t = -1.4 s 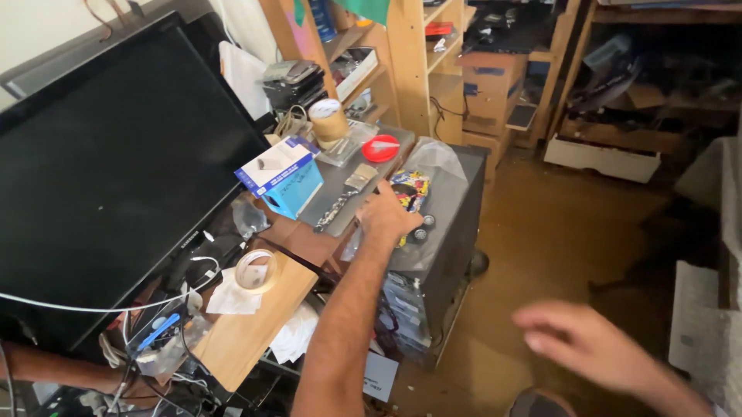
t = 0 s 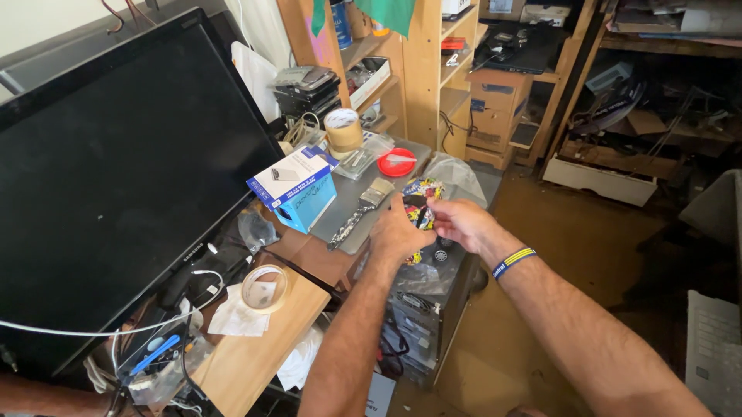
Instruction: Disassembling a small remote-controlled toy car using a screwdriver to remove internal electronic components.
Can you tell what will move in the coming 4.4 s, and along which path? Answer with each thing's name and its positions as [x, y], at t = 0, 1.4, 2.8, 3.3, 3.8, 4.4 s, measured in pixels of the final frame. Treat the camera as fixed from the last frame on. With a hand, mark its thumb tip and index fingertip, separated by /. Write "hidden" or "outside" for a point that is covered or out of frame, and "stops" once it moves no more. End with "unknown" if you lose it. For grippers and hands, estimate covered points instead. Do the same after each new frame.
colorful toy car: [421, 212] outside outside stops
pair of small toy wheels: [443, 250] [443, 250] [443, 250] [436, 247] [504, 237] outside
left hand: [440, 232]/[401, 198] outside [605, 331]/[593, 303] [447, 253]/[427, 243] [516, 246]/[491, 237] outside
right hand: [420, 199]/[430, 208] outside unknown

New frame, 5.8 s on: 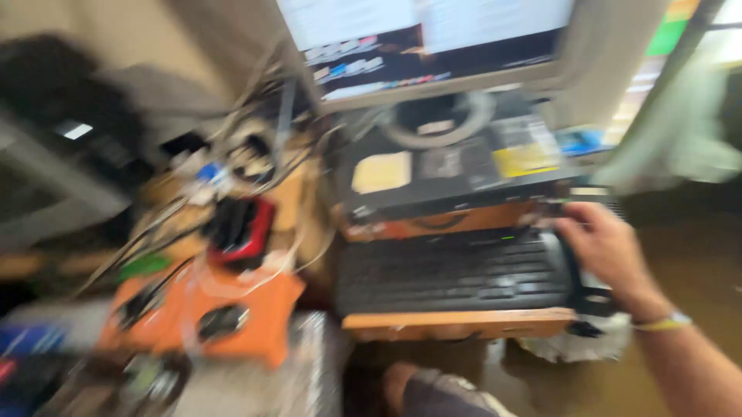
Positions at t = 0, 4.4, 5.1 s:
left hand: [215, 408]/[211, 396] outside outside

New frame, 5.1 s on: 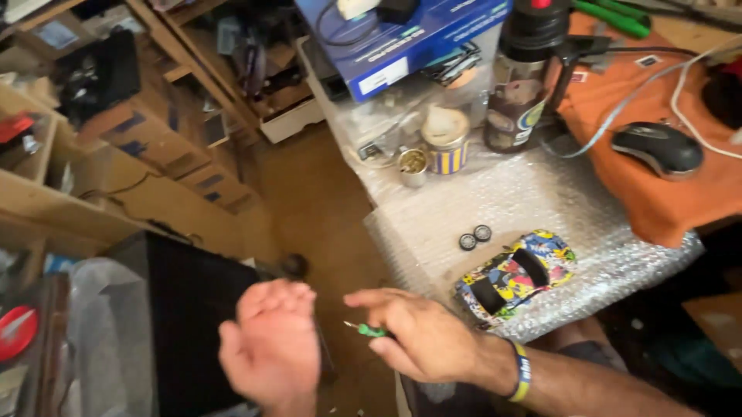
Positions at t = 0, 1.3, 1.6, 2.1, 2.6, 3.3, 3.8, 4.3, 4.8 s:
colorful toy car: [515, 278] [515, 269] [516, 270] [511, 265] [517, 268] [517, 265] [524, 264] [523, 265] [532, 277]
green and black screwdriver: [369, 330] [587, 232] [576, 236] [580, 231] [587, 247] [583, 237] [585, 230] stops
left hand: [231, 328]/[272, 292] [491, 321]/[473, 269] [496, 320]/[474, 264] [488, 307]/[466, 251] [498, 317]/[474, 255] [507, 314]/[481, 254] [519, 314]/[493, 265] [512, 312]/[487, 264] [521, 324]/[498, 283]
right hand: [376, 348]/[376, 333] [589, 248]/[574, 248] [580, 248]/[559, 242] [585, 245]/[570, 240] [580, 259]/[571, 241] [576, 245]/[568, 234] [580, 242]/[574, 230] stops

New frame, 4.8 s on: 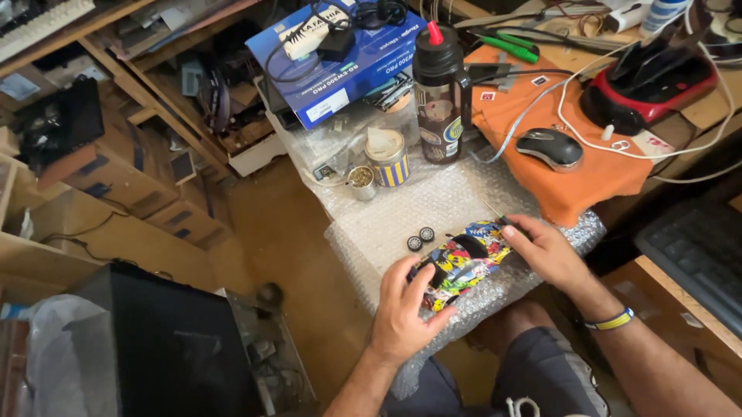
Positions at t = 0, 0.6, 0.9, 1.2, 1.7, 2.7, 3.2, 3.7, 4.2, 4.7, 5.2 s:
colorful toy car: [461, 263] [440, 248] [431, 239] [430, 239] [435, 249] [438, 252] [431, 241] [433, 241] [431, 237] [426, 237] [418, 226]
green and black screwdriver: [506, 221] [490, 201] [491, 216] [490, 222] [500, 233] [488, 249] [475, 228] [478, 227] [483, 228] [476, 221] [457, 188]
left hand: [456, 305]/[430, 269] [421, 265]/[402, 241] [404, 255]/[391, 239] [402, 255]/[388, 240] [407, 265]/[390, 248] [409, 269]/[388, 250] [400, 262]/[378, 242] [415, 292]/[402, 295] [414, 283]/[409, 272] [409, 280]/[404, 273] [386, 245]/[379, 232]
right hand: [506, 231]/[501, 221] [497, 208]/[487, 206] [484, 224]/[481, 201] [471, 250]/[480, 205] [482, 254]/[495, 222] [482, 259]/[479, 235] [470, 242]/[466, 218] [472, 240]/[473, 218] [474, 241]/[476, 222] [469, 233]/[468, 216] [452, 200]/[450, 189]

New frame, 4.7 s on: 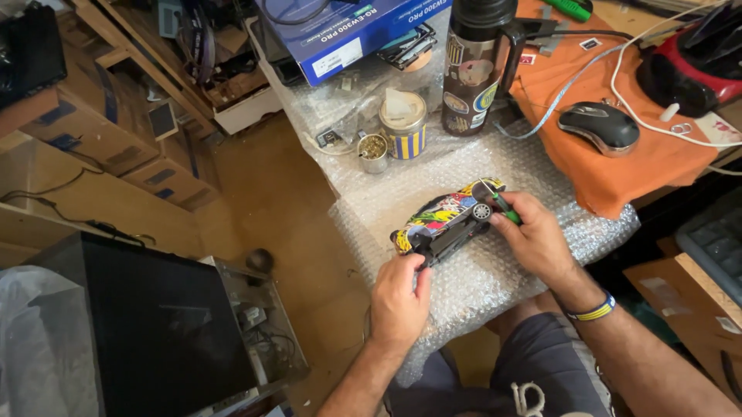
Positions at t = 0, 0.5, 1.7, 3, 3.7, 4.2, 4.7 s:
colorful toy car: [446, 220] [438, 207] [436, 190] [461, 258] stops
green and black screwdriver: [502, 204] [485, 166] [491, 157] [554, 246] [548, 243] [546, 244] [541, 246]
left hand: [427, 269]/[423, 261] [402, 227]/[395, 213] [435, 223]/[417, 175] [464, 296]/[443, 233] [468, 293]/[444, 232] stops
right hand: [493, 217]/[493, 198] [479, 180]/[476, 167] [487, 173]/[478, 166] [566, 254]/[574, 236] [555, 249]/[563, 235] [552, 249]/[560, 236] [549, 253]/[549, 240]

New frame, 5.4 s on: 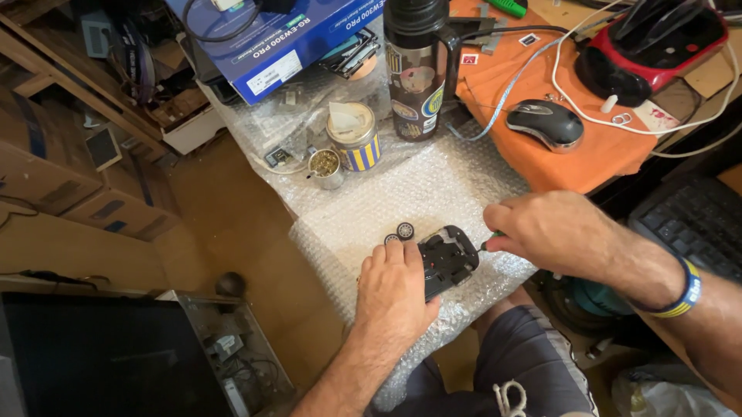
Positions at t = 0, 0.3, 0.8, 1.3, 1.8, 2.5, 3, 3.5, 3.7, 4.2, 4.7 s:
colorful toy car: [430, 265] [430, 265] [430, 265] [429, 264] [429, 265] [430, 265] [431, 263] [400, 267] [407, 266] stops
green and black screwdriver: [492, 241] [497, 238] [496, 235] [492, 242] [491, 243] [491, 242] [493, 240] [515, 219] [536, 209] [554, 208] [560, 204]
left hand: [440, 301]/[410, 245] [442, 300]/[409, 243] [441, 300]/[411, 246] [440, 299]/[412, 247] [441, 300]/[412, 246] [442, 302]/[413, 242] [459, 303]/[421, 241] [474, 260]/[472, 256] [474, 260]/[476, 259] [470, 262]/[475, 250] [467, 261]/[467, 255]
right hand: [489, 250]/[508, 228] [492, 250]/[513, 230] [493, 243]/[506, 223] [491, 238]/[523, 231] [505, 239]/[506, 232] [497, 241]/[510, 229] [501, 239]/[497, 235] [525, 225]/[517, 208] [544, 217]/[538, 200] [569, 216]/[566, 198] [574, 214]/[574, 194]

